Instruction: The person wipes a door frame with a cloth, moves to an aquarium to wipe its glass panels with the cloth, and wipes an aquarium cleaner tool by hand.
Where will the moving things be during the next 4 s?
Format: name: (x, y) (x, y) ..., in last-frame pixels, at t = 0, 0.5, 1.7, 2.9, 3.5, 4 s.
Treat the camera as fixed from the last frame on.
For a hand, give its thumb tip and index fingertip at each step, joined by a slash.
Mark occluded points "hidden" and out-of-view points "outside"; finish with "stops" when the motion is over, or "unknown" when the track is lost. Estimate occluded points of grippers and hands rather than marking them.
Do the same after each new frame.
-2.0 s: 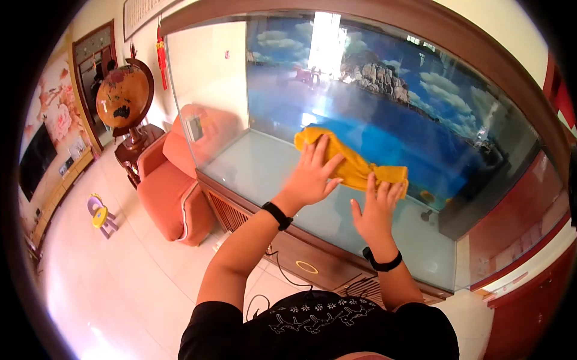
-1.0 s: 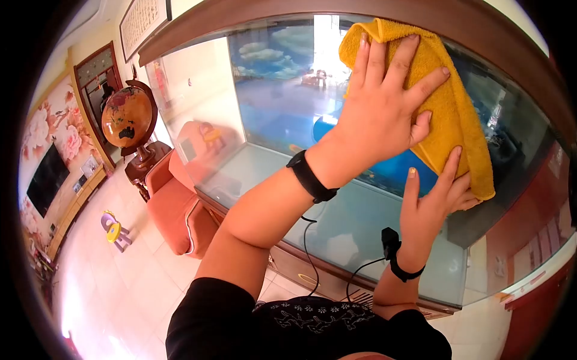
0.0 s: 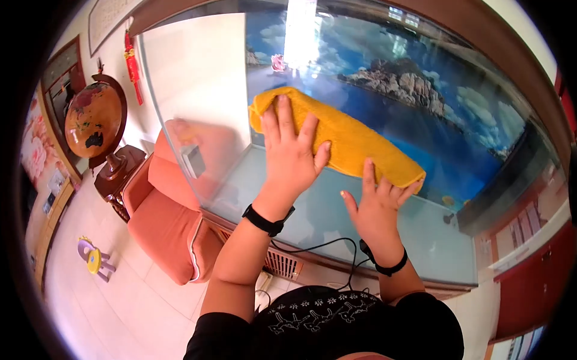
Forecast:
yellow cleaning cloth: (341, 139) (407, 117) (369, 63) (251, 180) (249, 172) (208, 42)
left hand: (327, 143)/(310, 117) (394, 124)/(399, 82) (351, 69)/(337, 16) (241, 183)/(224, 166) (244, 173)/(232, 150) (192, 53)/(194, 27)
right hand: (347, 193)/(367, 161) (405, 186)/(432, 153) (371, 116)/(405, 72) (255, 209)/(263, 189) (267, 221)/(276, 196) (222, 64)/(248, 25)

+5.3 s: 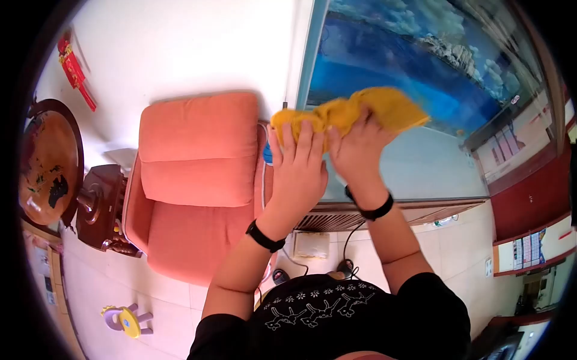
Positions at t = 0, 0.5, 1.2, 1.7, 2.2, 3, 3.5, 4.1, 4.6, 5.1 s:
yellow cleaning cloth: (347, 112) (338, 175) (431, 157) (464, 159) (443, 172) (349, 189) (326, 181) (334, 159) (317, 171) (303, 188)
left hand: (319, 165)/(316, 130) (333, 213)/(324, 191) (406, 182)/(419, 156) (441, 181)/(454, 163) (423, 187)/(434, 174) (327, 207)/(331, 184) (299, 204)/(303, 180) (308, 183)/(308, 162) (300, 185)/(298, 168) (293, 205)/(292, 190)
right hand: (325, 128)/(357, 103) (326, 193)/(331, 174) (433, 171)/(452, 155) (465, 166)/(481, 159) (441, 180)/(454, 170) (357, 220)/(374, 189) (326, 216)/(350, 179) (327, 180)/(338, 151) (307, 186)/(310, 166) (309, 201)/(306, 189)

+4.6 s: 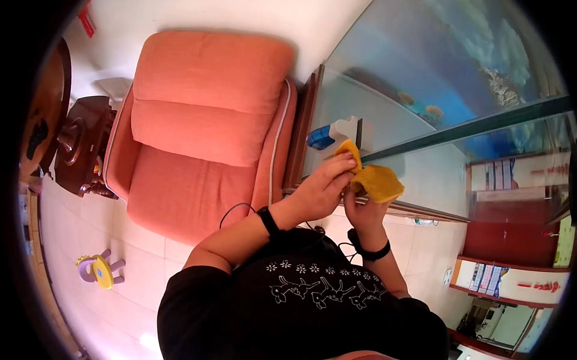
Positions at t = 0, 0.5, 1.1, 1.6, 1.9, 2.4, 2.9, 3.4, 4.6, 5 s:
yellow cleaning cloth: (368, 177) (337, 181) (379, 172) (365, 155) (362, 155) (327, 160) (320, 149) (333, 153) (328, 146) (328, 147)
left hand: (343, 185)/(352, 171) (321, 197)/(325, 180) (351, 178)/(367, 141) (359, 169)/(363, 130) (349, 173)/(358, 133) (307, 147)/(312, 143) (317, 115)/(323, 111) (335, 138)/(346, 131) (331, 136)/(336, 125) (336, 137)/(340, 131)
right hand: (348, 187)/(363, 169) (338, 195)/(340, 184) (382, 195)/(399, 188) (360, 176)/(385, 166) (353, 175)/(378, 165) (330, 174)/(346, 166) (334, 175)/(345, 172) (321, 176)/(335, 166) (310, 171)/(330, 159) (311, 170)/(329, 158)

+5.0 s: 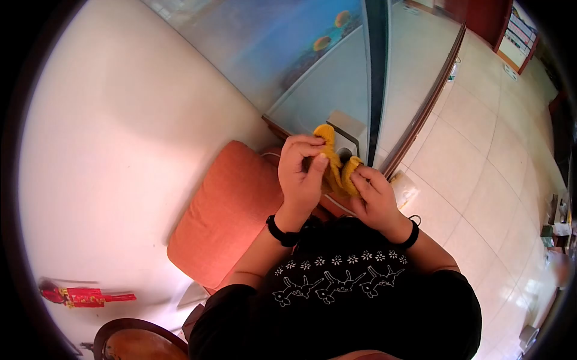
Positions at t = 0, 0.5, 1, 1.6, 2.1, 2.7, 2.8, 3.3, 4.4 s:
left hand: (329, 158)/(324, 152) (330, 160)/(325, 154) (330, 155)/(323, 153) (313, 166)/(306, 161) (331, 163)/(325, 158) (317, 158)/(311, 144) (320, 161)/(317, 149) (321, 171)/(317, 161) (321, 163)/(318, 154)
right hand: (354, 194)/(348, 173) (355, 196)/(348, 175) (354, 195)/(346, 174) (357, 197)/(348, 180) (354, 193)/(367, 177) (351, 187)/(364, 184) (348, 174)/(348, 159) (349, 194)/(348, 170) (351, 188)/(344, 151)

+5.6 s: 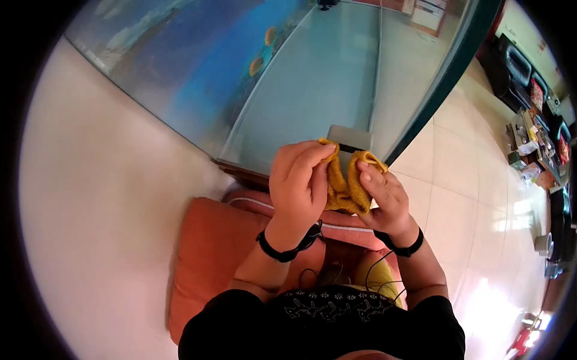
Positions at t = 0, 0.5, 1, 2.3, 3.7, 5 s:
yellow cleaning cloth: (345, 184) (343, 190) (332, 198) (348, 200) (336, 211) (335, 209)
left hand: (319, 160)/(329, 148) (309, 176)/(319, 160) (298, 171)/(308, 156) (317, 178)/(329, 152) (319, 200)/(319, 188) (310, 203)/(305, 186)
right hand: (359, 194)/(360, 170) (355, 203)/(350, 195) (354, 213)/(341, 212) (369, 208)/(357, 208) (348, 215)/(340, 197) (347, 213)/(353, 189)

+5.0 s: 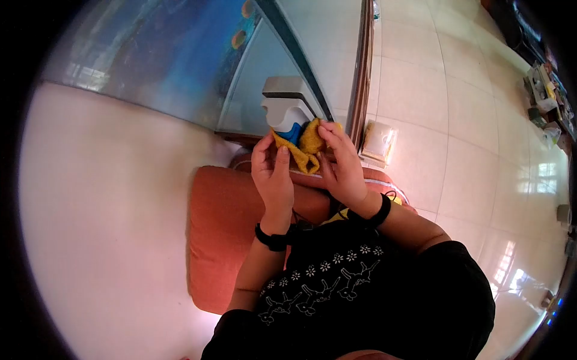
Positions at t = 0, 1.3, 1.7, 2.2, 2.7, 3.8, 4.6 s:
yellow cleaning cloth: (305, 151) (323, 155) (304, 140) (303, 134) (307, 131) (305, 120) (307, 137)
left hand: (279, 148)/(273, 133) (283, 148)/(273, 130) (283, 150)/(272, 130) (285, 150)/(273, 132) (288, 149)/(279, 131) (277, 119)/(269, 98) (288, 129)/(279, 123)
right hand: (322, 156)/(318, 129) (353, 160)/(354, 148) (318, 149)/(304, 119) (313, 155)/(306, 115) (316, 155)/(309, 111) (332, 126)/(308, 102) (326, 131)/(312, 97)

